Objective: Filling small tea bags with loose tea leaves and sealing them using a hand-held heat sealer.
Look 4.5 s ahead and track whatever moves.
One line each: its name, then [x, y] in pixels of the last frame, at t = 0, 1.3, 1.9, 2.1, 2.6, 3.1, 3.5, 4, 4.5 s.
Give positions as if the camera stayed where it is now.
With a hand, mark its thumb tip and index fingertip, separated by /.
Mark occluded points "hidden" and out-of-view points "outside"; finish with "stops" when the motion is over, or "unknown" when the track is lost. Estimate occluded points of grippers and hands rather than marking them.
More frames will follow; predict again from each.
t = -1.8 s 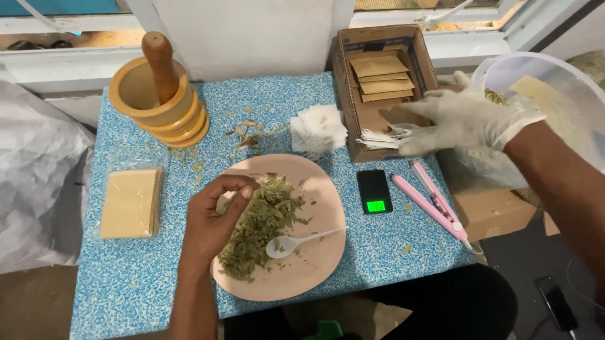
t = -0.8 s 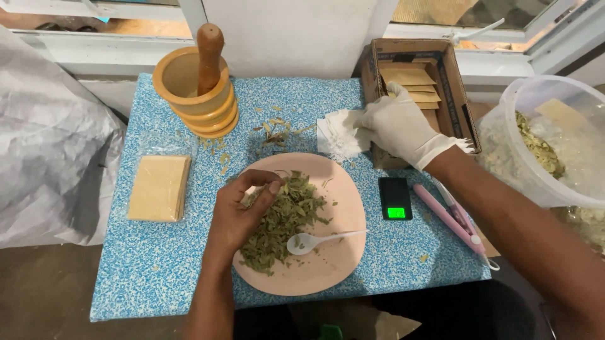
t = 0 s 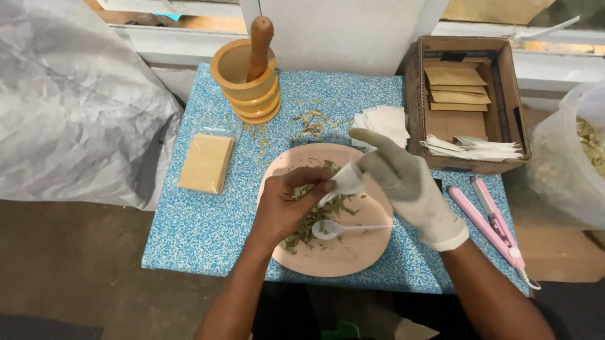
small white tea bag: [344, 182] [338, 203] [348, 213] [347, 218] [333, 213] [321, 213] [288, 192] [282, 166] [295, 161]
white plastic spoon: [339, 229] [339, 229] [339, 229] [339, 229] [339, 229] [339, 229] [336, 229] [334, 226] [352, 227]
left hand: [330, 182]/[332, 172] [339, 193]/[346, 211] [344, 193]/[357, 181] [357, 209]/[360, 179] [348, 226]/[357, 205] [327, 219]/[336, 206] [309, 207]/[300, 176] [298, 172]/[292, 151] [310, 164]/[305, 150]
right hand: [356, 161]/[345, 132] [360, 196]/[349, 191] [364, 192]/[355, 188] [352, 196]/[352, 192] [347, 213]/[342, 212] [340, 218]/[335, 207] [358, 237]/[365, 226] [369, 217]/[365, 227] [386, 226]/[376, 231]

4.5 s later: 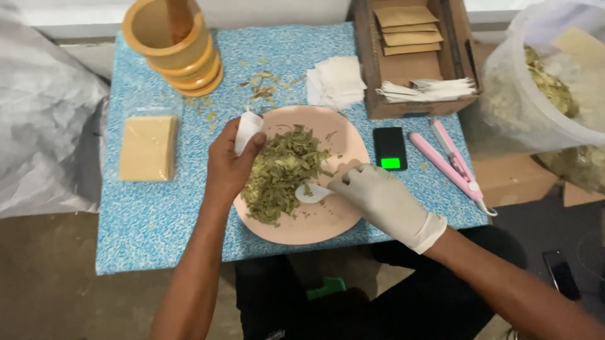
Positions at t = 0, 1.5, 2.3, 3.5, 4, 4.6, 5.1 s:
small white tea bag: [248, 131] [252, 153] [276, 174] [277, 172] [261, 161] [258, 159] [277, 173]
white plastic spoon: [320, 192] [302, 197] [328, 163] [295, 148] [316, 219] [305, 191] [332, 168]
left hand: [264, 132]/[257, 118] [275, 161]/[255, 135] [297, 188]/[285, 153] [288, 180]/[280, 160] [282, 169]/[268, 157] [280, 169]/[269, 153] [299, 184]/[284, 164]
right hand: [354, 184]/[345, 191] [337, 191]/[321, 191] [362, 161]/[350, 157] [353, 150]/[346, 149] [341, 208]/[340, 210] [327, 190]/[318, 182] [366, 169]/[358, 165]

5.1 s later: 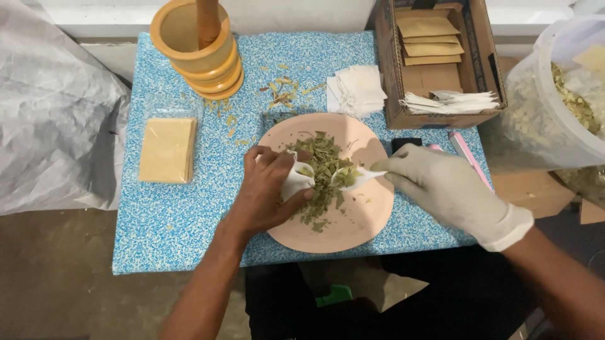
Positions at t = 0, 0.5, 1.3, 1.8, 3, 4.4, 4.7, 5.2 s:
small white tea bag: [298, 178] [305, 186] [316, 199] [318, 201] [324, 200] [298, 171] [302, 172] [302, 177]
white plastic spoon: [357, 176] [338, 166] [363, 173] [350, 182] [339, 184] [338, 236] [336, 205] [362, 183]
left hand: [319, 190]/[305, 170] [321, 199]/[314, 158] [303, 198]/[295, 188] [322, 216]/[312, 192] [324, 207]/[329, 179] [316, 184]/[316, 182] [321, 184]/[322, 179] [323, 183]/[319, 164]
right hand: [388, 177]/[378, 173] [366, 168]/[348, 155] [388, 173]/[379, 167] [369, 176]/[361, 175] [368, 190]/[366, 202] [363, 227]/[357, 223] [357, 204]/[352, 198] [386, 185]/[391, 187]

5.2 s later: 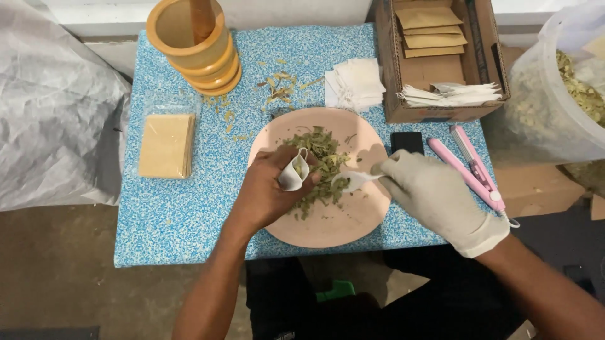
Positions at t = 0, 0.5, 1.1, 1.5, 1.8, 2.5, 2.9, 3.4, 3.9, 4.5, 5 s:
small white tea bag: [295, 173] [276, 165] [269, 170] [270, 171] [271, 171] [283, 182] [287, 184] [300, 180] [277, 172] [315, 170] [319, 156]
white plastic spoon: [358, 178] [371, 171] [361, 188] [363, 192] [345, 200] [348, 177] [346, 173] [307, 167] [335, 199] [330, 204] [330, 204]
left hand: [316, 179]/[313, 160] [302, 168]/[295, 153] [293, 165]/[287, 152] [295, 167]/[288, 154] [295, 169]/[289, 156] [305, 181]/[298, 165] [309, 186]/[305, 164] [316, 186]/[306, 157] [301, 163]/[285, 155] [327, 171]/[315, 146] [306, 154]/[307, 148]
right hand: [382, 180]/[388, 182] [397, 172]/[396, 172] [385, 184]/[392, 191] [385, 188]/[388, 195] [369, 194]/[371, 196] [369, 178]/[377, 179] [383, 172]/[371, 160] [364, 165]/[333, 138] [355, 190]/[357, 189] [323, 172]/[330, 159] [333, 153]/[331, 144]

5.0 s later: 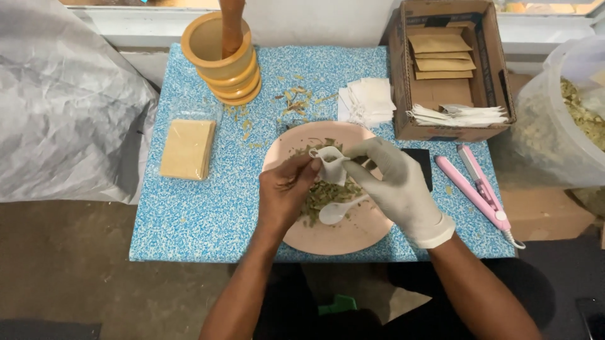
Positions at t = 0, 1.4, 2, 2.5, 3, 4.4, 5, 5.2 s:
small white tea bag: [331, 165] [416, 163] [416, 163] [416, 163] [398, 164] [360, 172] [352, 170] [350, 174]
pink plate of tea leaves: [329, 188] [311, 191] stops
left hand: [319, 162]/[320, 157] [257, 175]/[250, 146] [246, 151]/[250, 143] [236, 150]/[239, 143] [223, 152]/[180, 129] [347, 170]/[343, 166] [338, 165]/[335, 160] [335, 165]/[334, 160]
right hand: [345, 163]/[344, 154] [458, 147]/[448, 138] [484, 124]/[470, 114] [470, 142]/[458, 134] [396, 185]/[399, 159] [368, 173]/[365, 168] [356, 173]/[357, 164] [363, 171]/[357, 164]

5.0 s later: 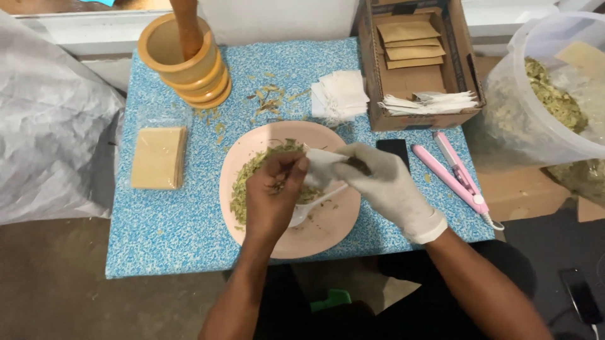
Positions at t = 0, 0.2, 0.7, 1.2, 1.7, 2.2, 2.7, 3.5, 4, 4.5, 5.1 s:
small white tea bag: [322, 167] [321, 172] [324, 171] [305, 161] [230, 157] [237, 162] [258, 190] [290, 204] [294, 186] [279, 171] [384, 145]
white plastic spoon: [307, 208] [307, 208] [307, 208] [307, 208] [300, 212] [330, 199] [324, 186] [322, 185] [298, 171] [306, 210] [311, 208]
left hand: [308, 164]/[306, 159] [305, 164]/[305, 159] [320, 172]/[324, 166] [299, 171]/[304, 164] [230, 158]/[224, 156] [223, 166]/[231, 155] [240, 187]/[255, 173] [278, 196]/[288, 189] [279, 195]/[287, 168] [272, 181]/[266, 157] [266, 175]/[260, 145]
right hand: [327, 171]/[329, 160] [334, 168]/[328, 160] [336, 167]/[331, 161] [419, 150]/[425, 138] [331, 199]/[326, 196] [362, 184]/[362, 195] [345, 183]/[348, 184] [350, 175]/[345, 175] [339, 168]/[362, 175] [329, 208]/[328, 195] [400, 152]/[399, 147]

